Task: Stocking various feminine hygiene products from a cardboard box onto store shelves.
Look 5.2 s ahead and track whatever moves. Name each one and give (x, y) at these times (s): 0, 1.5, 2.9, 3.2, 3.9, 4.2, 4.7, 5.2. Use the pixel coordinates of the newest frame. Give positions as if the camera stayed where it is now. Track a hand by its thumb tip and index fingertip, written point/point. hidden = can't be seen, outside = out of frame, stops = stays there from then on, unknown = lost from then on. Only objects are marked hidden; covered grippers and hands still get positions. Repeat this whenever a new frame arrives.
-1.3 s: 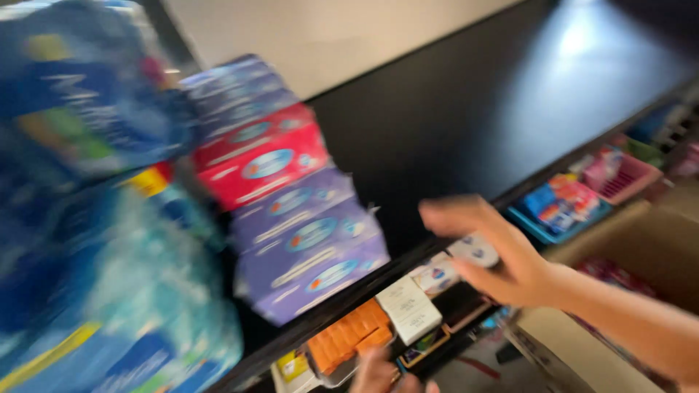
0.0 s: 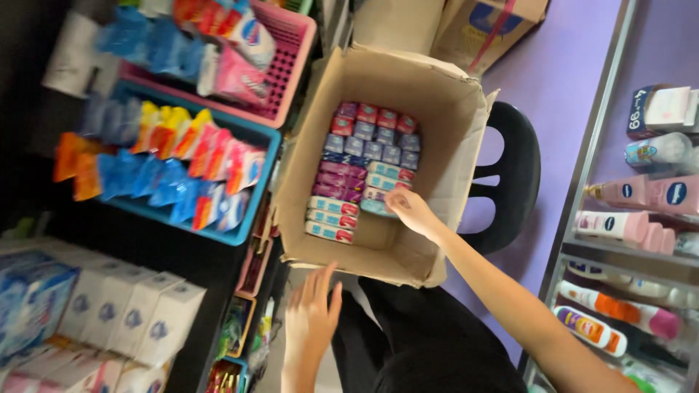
blue and pink Carefree pack: (333, 206) (364, 174) (343, 218) outside outside hidden hidden hidden
blue and pink Carefree pack: (331, 219) hidden (361, 165) outside outside hidden hidden hidden
blue and pink Carefree pack: (329, 233) (329, 233) (329, 233) (329, 233) (329, 233) (329, 233) (329, 233) (326, 207)
left hand: (338, 286)/(332, 265) (367, 190)/(347, 163) (342, 241)/(318, 218) outside outside (234, 222)/(233, 216) (315, 201)/(318, 192) (311, 190)/(312, 180)
right hand: (389, 203)/(386, 202) (372, 174)/(369, 175) (402, 173)/(393, 155) (359, 68)/(375, 20) (57, 152)/outside (296, 143)/(287, 133) (350, 231)/(354, 214) (345, 228)/(332, 222)

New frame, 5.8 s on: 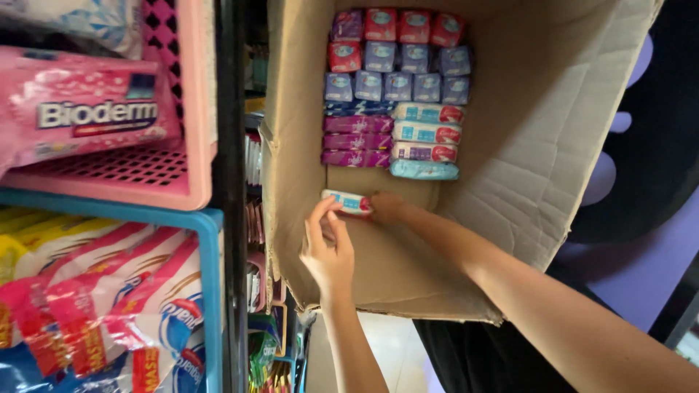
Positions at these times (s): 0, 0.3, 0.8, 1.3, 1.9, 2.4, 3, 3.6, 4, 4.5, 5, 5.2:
blue and pink Carefree pack: (348, 203) (378, 210) (368, 193) (362, 185) (360, 195) (358, 204) (310, 309) hidden hidden hidden hidden hidden
purple and pink Carefree pack: (424, 153) (424, 153) (424, 153) (414, 165) (423, 189) (424, 186) (456, 148) hidden hidden hidden hidden hidden
left hand: (332, 215)/(330, 201) (373, 218)/(344, 190) (377, 222)/(342, 195) (374, 219)/(332, 192) (368, 224)/(334, 198) (362, 231)/(336, 207) (333, 362)/(277, 325) unknown
right hand: (372, 212)/(371, 197) (383, 187)/(386, 184) (391, 137)/(385, 140) (421, 178)/(423, 158) (409, 190)/(417, 177) (406, 184)/(405, 175) (480, 152)/(455, 148) unknown

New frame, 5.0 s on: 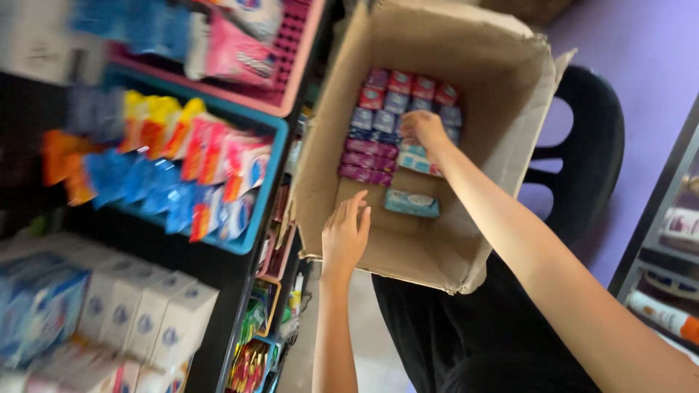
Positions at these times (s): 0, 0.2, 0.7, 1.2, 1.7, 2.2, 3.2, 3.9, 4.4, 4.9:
blue and pink Carefree pack: (421, 166) (421, 166) (416, 138) (418, 145) (386, 171) (353, 164) (354, 200) outside hidden hidden
blue and pink Carefree pack: (415, 152) (415, 152) (415, 152) (415, 152) (415, 152) (423, 141) (419, 177) (389, 169) hidden hidden
left hand: (367, 212)/(364, 195) (381, 197)/(379, 182) (377, 183)/(376, 171) (378, 186)/(378, 175) (377, 184)/(352, 169) (350, 185)/(326, 181) (347, 222)/(334, 207) (277, 382)/outside unknown
right hand: (412, 120)/(404, 120) (422, 158)/(425, 154) (425, 151)/(423, 139) (419, 155)/(423, 144) (399, 183)/(383, 185) (437, 155)/(434, 133) (435, 188)/(433, 166) (440, 194)/(419, 151) unknown

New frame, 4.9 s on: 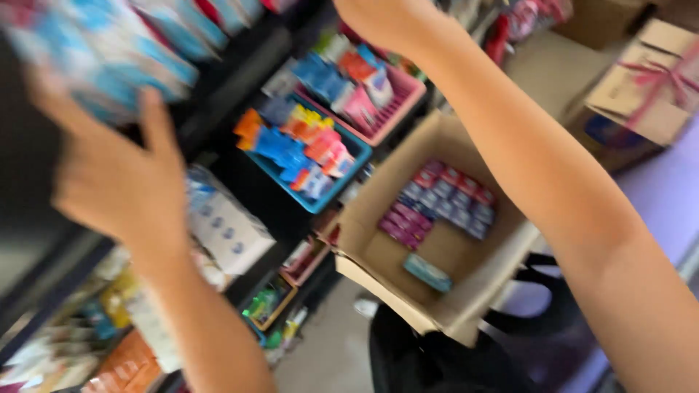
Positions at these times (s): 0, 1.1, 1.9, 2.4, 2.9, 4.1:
blue and pink Carefree pack: (76, 60) hidden hidden (105, 98) (136, 67) (208, 378)
left hand: (156, 119)/(44, 91) (417, 271)/(416, 261) (411, 281)/(413, 272) (278, 320)/(274, 299) outside (230, 384)/(157, 322)

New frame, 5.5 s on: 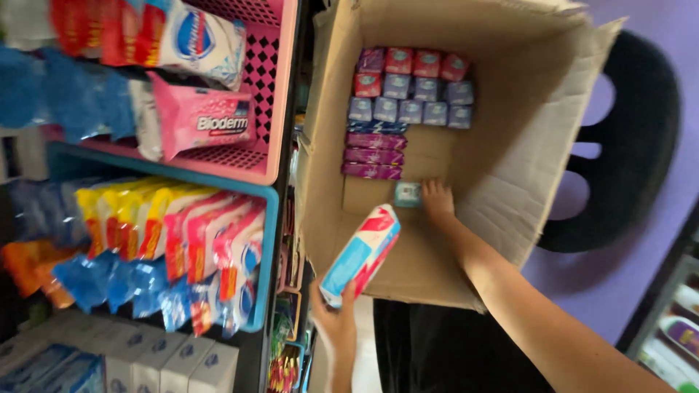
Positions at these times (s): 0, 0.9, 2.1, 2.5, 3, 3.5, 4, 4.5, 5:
blue and pink Carefree pack: (359, 255) (332, 306) hidden hidden hidden hidden hidden hidden hidden
light blue Charmee pack: (415, 194) (391, 207) hidden hidden hidden hidden hidden hidden hidden
left hand: (350, 282)/(334, 273) (308, 339)/(293, 325) unknown
right hand: (427, 195)/(425, 180) (419, 224)/(393, 196) unknown

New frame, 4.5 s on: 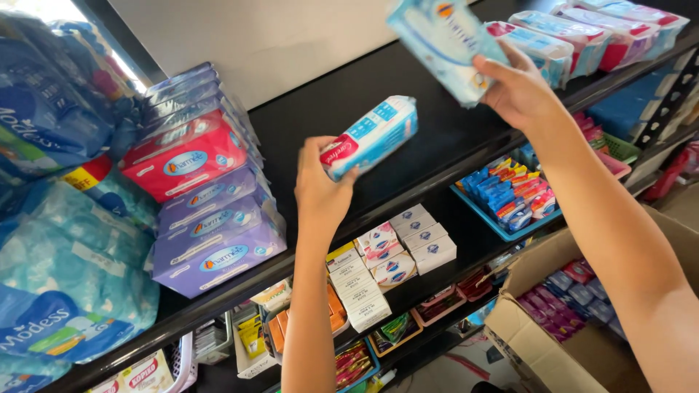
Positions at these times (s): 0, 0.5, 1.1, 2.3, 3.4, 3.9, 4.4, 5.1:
blue and pink Carefree pack: (484, 70) (484, 70) (484, 70) (484, 70) (426, 132) (414, 135) (381, 129) (384, 119)
blue and pink Carefree pack: (369, 138) (383, 141) (389, 127) (380, 141) (331, 162) (339, 181) (296, 214) (133, 230)
light blue Charmee pack: (446, 44) (388, 80) (141, 186) (149, 201) stops
left hand: (353, 169)/(334, 143) (375, 164)/(361, 135) (377, 167)/(359, 132) (361, 182)/(350, 135) (343, 174)/(282, 148) (341, 209)/(317, 175) (299, 250)/(260, 226) (131, 265)/(67, 244)
right hand: (478, 60)/(474, 37) (433, 95)/(424, 56) (218, 165)/(183, 137) (414, 129)/(401, 100) (452, 149)/(436, 108) (428, 147)/(427, 102) (353, 139)/(328, 95) (422, 114)/(419, 51)

